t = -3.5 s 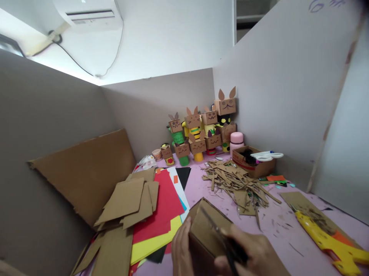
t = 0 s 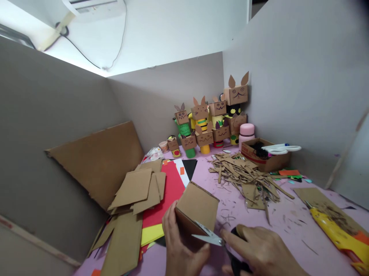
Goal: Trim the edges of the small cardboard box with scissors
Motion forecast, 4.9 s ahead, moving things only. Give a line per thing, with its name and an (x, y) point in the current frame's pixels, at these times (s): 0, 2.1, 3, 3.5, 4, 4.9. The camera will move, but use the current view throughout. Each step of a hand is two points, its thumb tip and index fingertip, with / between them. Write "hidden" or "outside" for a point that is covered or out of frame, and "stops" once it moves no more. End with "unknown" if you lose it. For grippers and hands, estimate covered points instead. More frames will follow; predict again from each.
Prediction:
small cardboard box: (197, 214) (212, 218) (208, 217) (216, 228) (216, 221) (226, 229)
black-handled scissors: (222, 242) (243, 206) (244, 206) (249, 219) (250, 219) (256, 223)
left hand: (200, 233)/(174, 205) (192, 217)/(182, 198) (214, 252)/(193, 221) (201, 256)/(193, 211) (191, 220)/(188, 209) outside/(197, 205)
right hand: (225, 268)/(220, 235) (229, 210)/(229, 202) (238, 205)/(230, 197) (252, 248)/(224, 193) (233, 235)/(226, 195) (237, 208)/(220, 208)

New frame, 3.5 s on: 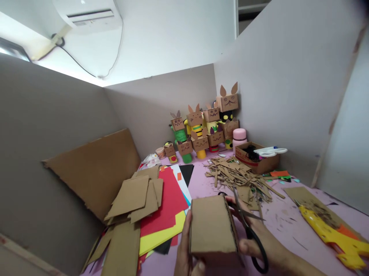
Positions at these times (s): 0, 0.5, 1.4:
small cardboard box: (213, 230) (213, 223) (223, 231)
black-handled scissors: (242, 219) (244, 219) (250, 223)
left hand: (199, 258)/(191, 216) (189, 224)/(186, 214) outside/(195, 209)
right hand: (245, 245)/(219, 196) (229, 236)/(222, 198) (232, 210)/(216, 211)

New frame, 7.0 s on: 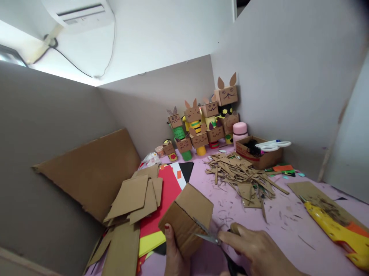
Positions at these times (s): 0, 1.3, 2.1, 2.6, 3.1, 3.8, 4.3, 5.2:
small cardboard box: (187, 219) (187, 219) (192, 222) (192, 221) (200, 202) (207, 198) (209, 199) (196, 206)
black-handled scissors: (219, 242) (220, 240) (224, 241) (220, 239) (235, 215) (236, 211) (237, 211) (228, 221)
left hand: (171, 221)/(184, 210) (173, 223)/(182, 215) (177, 225)/(189, 219) (174, 224)/(186, 216) (191, 207)/(186, 197) (217, 214)/(198, 182) (209, 208)/(200, 183) (185, 204)/(174, 191)
right hand: (222, 273)/(217, 244) (223, 269)/(222, 246) (221, 268)/(229, 248) (221, 264)/(225, 246) (227, 225)/(232, 220) (232, 220)/(234, 216) (234, 220)/(233, 215) (222, 237)/(229, 232)

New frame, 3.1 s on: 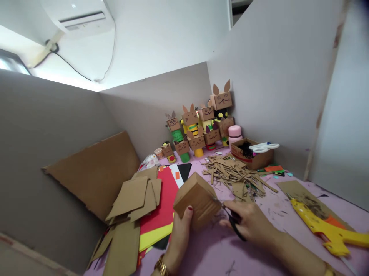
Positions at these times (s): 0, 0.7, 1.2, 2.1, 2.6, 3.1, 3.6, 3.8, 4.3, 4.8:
small cardboard box: (197, 201) (202, 196) (204, 197) (192, 204) (191, 208) (189, 208) (190, 209) (190, 209) (184, 207) (184, 208)
black-handled scissors: (228, 212) (229, 208) (231, 209) (221, 218) (217, 220) (214, 218) (214, 220) (215, 221) (231, 203) (234, 198)
left hand: (187, 205)/(184, 196) (211, 210)/(194, 181) (204, 205)/(196, 182) (182, 202)/(172, 191) (177, 208)/(181, 199) (174, 209)/(182, 203) (177, 209)/(183, 203) (176, 208)/(181, 202) (173, 209)/(174, 199) (173, 209)/(175, 199)
right hand: (220, 221)/(225, 216) (225, 217)/(227, 214) (227, 217)/(227, 212) (216, 232)/(222, 227) (218, 248)/(212, 216) (226, 247)/(211, 218) (222, 250)/(210, 220) (219, 253)/(212, 230) (226, 212)/(216, 199) (232, 217)/(224, 192)

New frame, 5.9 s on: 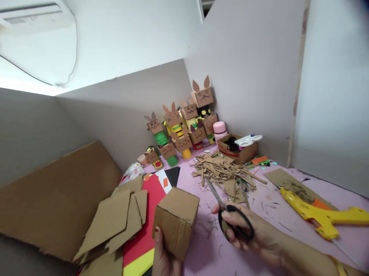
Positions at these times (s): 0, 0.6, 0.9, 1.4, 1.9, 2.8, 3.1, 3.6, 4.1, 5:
black-handled scissors: (224, 209) (223, 215) (223, 214) (221, 216) (220, 220) (220, 222) (221, 228) (221, 227) (219, 231) (215, 232)
left hand: (162, 227)/(164, 213) (163, 227)/(170, 213) (163, 228)/(168, 214) (163, 224)/(177, 216) (163, 226)/(176, 218) (165, 225)/(173, 216) (164, 226)/(171, 216) (164, 225)/(170, 216) (165, 225)/(171, 214) (165, 227)/(176, 218)
right hand: (220, 213)/(214, 214) (226, 245)/(209, 216) (232, 254)/(210, 215) (236, 264)/(209, 223) (236, 275)/(208, 229) (238, 275)/(210, 233) outside/(213, 241) (232, 271)/(212, 237) (216, 263)/(206, 231) (229, 266)/(214, 241)

